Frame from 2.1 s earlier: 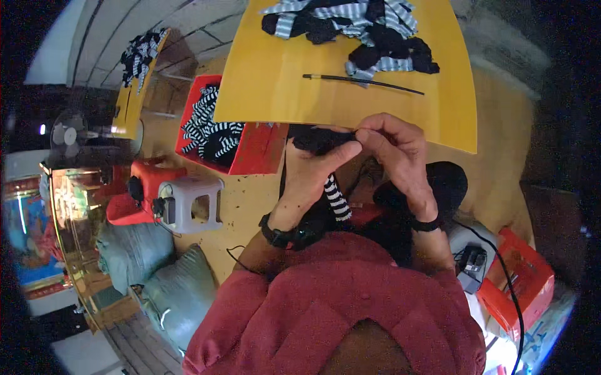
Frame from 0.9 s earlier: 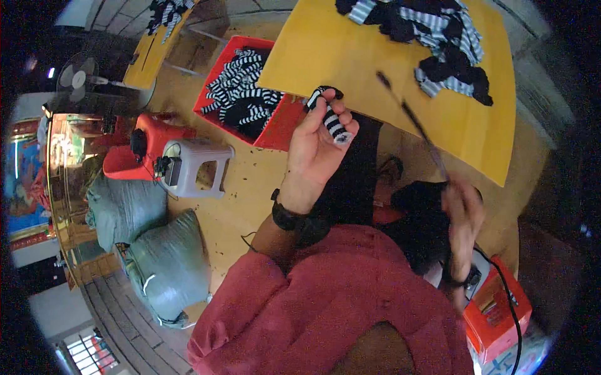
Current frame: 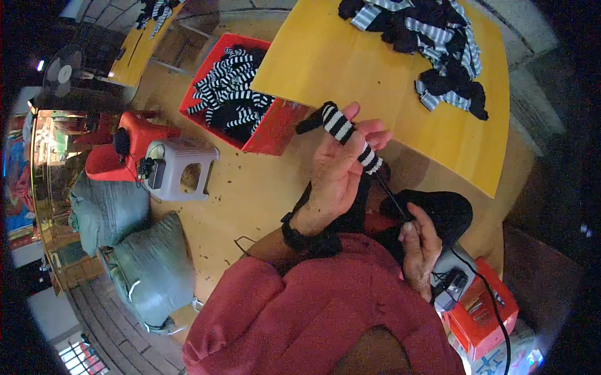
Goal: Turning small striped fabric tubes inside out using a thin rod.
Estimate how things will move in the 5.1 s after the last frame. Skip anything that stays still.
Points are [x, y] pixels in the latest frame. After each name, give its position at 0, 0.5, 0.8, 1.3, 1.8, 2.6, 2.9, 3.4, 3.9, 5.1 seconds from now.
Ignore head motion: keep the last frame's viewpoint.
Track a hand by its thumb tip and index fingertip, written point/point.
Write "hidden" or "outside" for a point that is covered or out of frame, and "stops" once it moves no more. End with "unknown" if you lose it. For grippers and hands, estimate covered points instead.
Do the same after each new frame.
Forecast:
black-and-white striped fabric tube with black end: [340, 128] [386, 155] [392, 164] [393, 169] [387, 173] [267, 137] hidden hidden hidden hidden
thin black rod: [380, 182] hidden hidden hidden hidden [375, 173] [396, 163] [426, 130] [408, 102] [415, 108]
black-and-white striped fabric tube with black end: [433, 82] [433, 82] [433, 82] [433, 82] [433, 82] [433, 82] [433, 82] [433, 82] [433, 82] [470, 134]
left hand: [358, 135]/[360, 110] [401, 171]/[407, 139] [365, 130]/[390, 124] [388, 134]/[407, 146] [380, 127]/[393, 158] [245, 105]/[263, 103] [198, 100]/[212, 95] [355, 104]/[357, 99] [411, 137]/[412, 130] [446, 157]/[445, 122]
right hand: [410, 225]/[411, 208] [417, 224]/[418, 206] [414, 228]/[416, 214] [413, 229]/[399, 227] [407, 230]/[405, 212] [411, 230]/[409, 216] [423, 220]/[422, 208] [448, 178]/[450, 172] [436, 130]/[440, 125] [527, 146]/[514, 143]

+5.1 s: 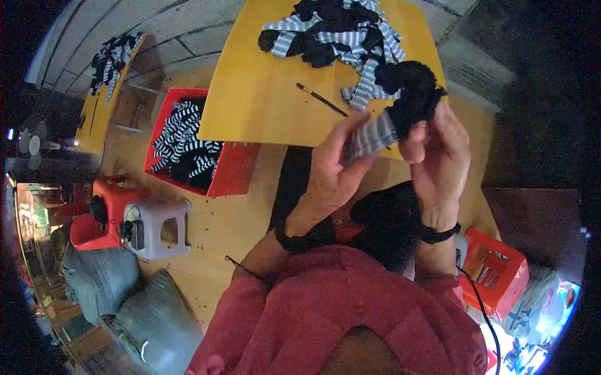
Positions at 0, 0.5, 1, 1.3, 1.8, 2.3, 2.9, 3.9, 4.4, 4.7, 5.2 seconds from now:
black-and-white striped fabric tube with black end: [393, 120] [323, 162] [358, 204] [370, 206] [367, 202] [360, 205] [360, 207] [356, 188] [350, 193] [363, 193] [353, 211]
left hand: [374, 149]/[363, 118] [315, 151]/[343, 146] [339, 211]/[336, 196] [356, 221]/[356, 209] [356, 213]/[358, 207] [355, 212]/[356, 212] [360, 221]/[354, 215] [354, 213]/[351, 201] [354, 209]/[352, 205] [350, 206]/[350, 202] [348, 208]/[340, 198]
right hand: [447, 107]/[431, 109] [360, 199]/[359, 188] [377, 214]/[378, 211] [372, 221]/[369, 217] [368, 219]/[369, 212] [364, 222]/[366, 215] [366, 218]/[364, 215] [368, 213]/[369, 209] [357, 214]/[362, 210] stops

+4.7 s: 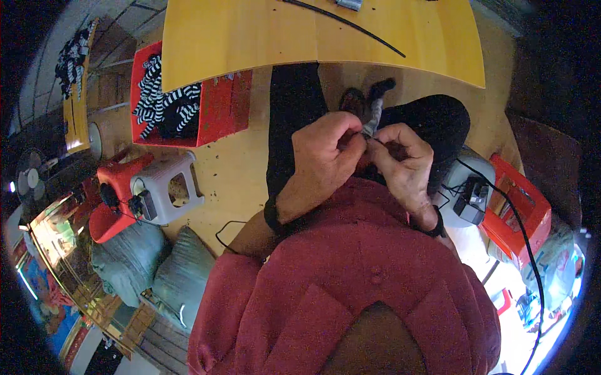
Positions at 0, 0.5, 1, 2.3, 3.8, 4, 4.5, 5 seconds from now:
black-and-white striped fabric tube with black end: [374, 115] [363, 140] [367, 131] [372, 138] [374, 134] [362, 133] [367, 131] [371, 144]
left hand: [358, 134]/[357, 130] [355, 139]/[343, 126] [359, 135]/[357, 126] [359, 136]/[360, 126] [356, 140]/[355, 131] [353, 142]/[349, 129] [359, 150]/[356, 131] [356, 146]/[360, 136]
right hand: [371, 147]/[376, 143] [370, 144]/[375, 142] [385, 133]/[396, 126] [384, 143]/[391, 132] [373, 160]/[379, 148] [375, 154]/[380, 142] [383, 150]/[386, 141] [377, 162]/[379, 150]

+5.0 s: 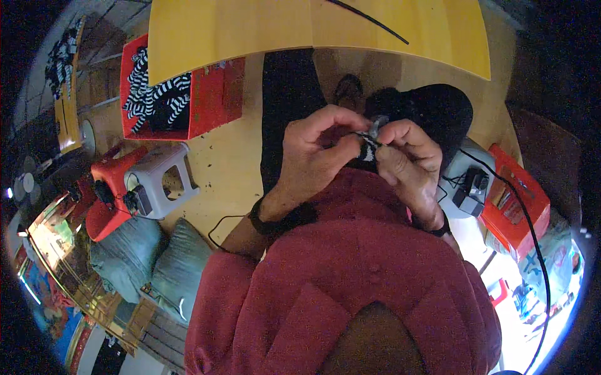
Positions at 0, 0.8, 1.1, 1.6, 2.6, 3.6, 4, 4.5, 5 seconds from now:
black-and-white striped fabric tube with black end: [373, 136] [371, 141] [374, 152] [369, 136] [376, 143] [375, 136] [378, 147] [370, 147] [374, 158]
left hand: [356, 137]/[361, 127] [358, 143]/[356, 130] [363, 152]/[363, 131] [364, 138]/[366, 124] [359, 134]/[361, 108] [364, 124]/[364, 115] [362, 127]/[357, 118] [361, 131]/[357, 118] [371, 140]/[368, 127]
right hand: [379, 155]/[382, 142] [388, 127]/[393, 121] [387, 134]/[392, 129] [390, 136]/[393, 122] [388, 127]/[393, 118] [391, 120]/[393, 115] [386, 122]/[390, 116] [397, 129]/[397, 121] [390, 132]/[389, 124]

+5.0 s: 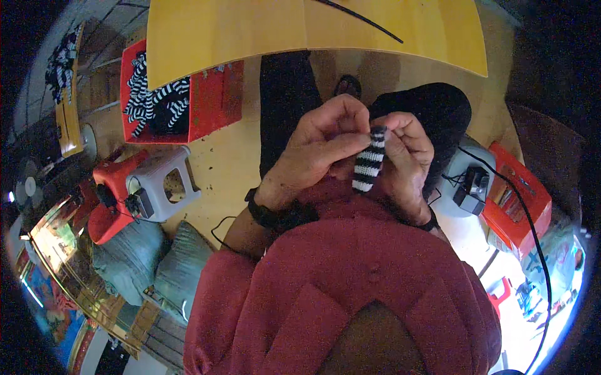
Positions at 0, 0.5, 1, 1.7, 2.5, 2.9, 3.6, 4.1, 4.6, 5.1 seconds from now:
thin black rod: [344, 9] [344, 9] [344, 9] [344, 9] [344, 9] [344, 9] outside outside [304, 105] [311, 112]
black-and-white striped fabric tube with black end: [370, 157] [372, 153] [377, 148] [372, 147] [371, 150] [365, 156] [279, 98] [244, 84] [235, 83] [229, 92]
left hand: [366, 140]/[363, 127] [362, 138]/[356, 121] [364, 138]/[362, 121] [351, 128]/[348, 115] [360, 130]/[353, 126] [356, 126]/[357, 117] [243, 70]/[273, 64] [201, 61]/[221, 64] [186, 58]/[202, 55] [193, 51]/[222, 61]
right hand: [385, 131]/[385, 123] [390, 131]/[392, 124] [390, 125]/[394, 118] [387, 125]/[386, 116] [380, 127]/[379, 120] [374, 128]/[373, 120] [376, 37]/[378, 27] [374, 34]/[376, 27] [384, 137]/[377, 124] [380, 146]/[375, 137]

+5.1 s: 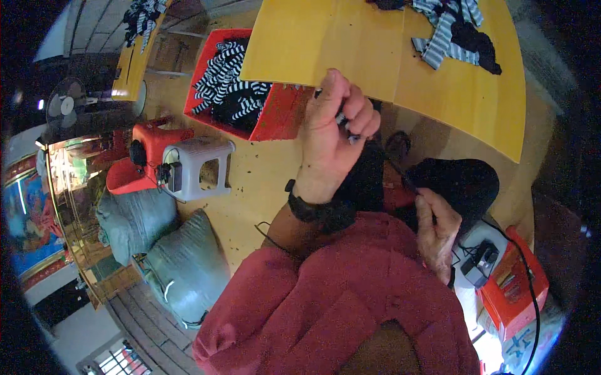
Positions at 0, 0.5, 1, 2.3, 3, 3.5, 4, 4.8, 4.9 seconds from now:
thin black rod: [385, 157] [391, 167] [391, 151] [397, 158] hidden hidden hidden hidden hidden
black-and-white striped fabric tube with black end: [342, 118] [356, 118] [379, 134] [375, 141] [392, 129] [411, 138] [411, 130] [408, 132] [404, 129]
left hand: [326, 72]/[345, 92] [367, 90]/[381, 126] [373, 79]/[391, 103] [369, 92]/[383, 97] [405, 123]/[415, 124] [422, 123]/[434, 132] [395, 95]/[405, 74] [384, 90]/[383, 70] [377, 87]/[376, 68]
right hand: [424, 200]/[422, 191] [411, 206]/[409, 202] [410, 198]/[408, 192] [416, 204]/[414, 199] [416, 197]/[410, 196] [426, 197]/[432, 174] [430, 196]/[423, 172] [429, 199]/[434, 176] [430, 200]/[435, 177]

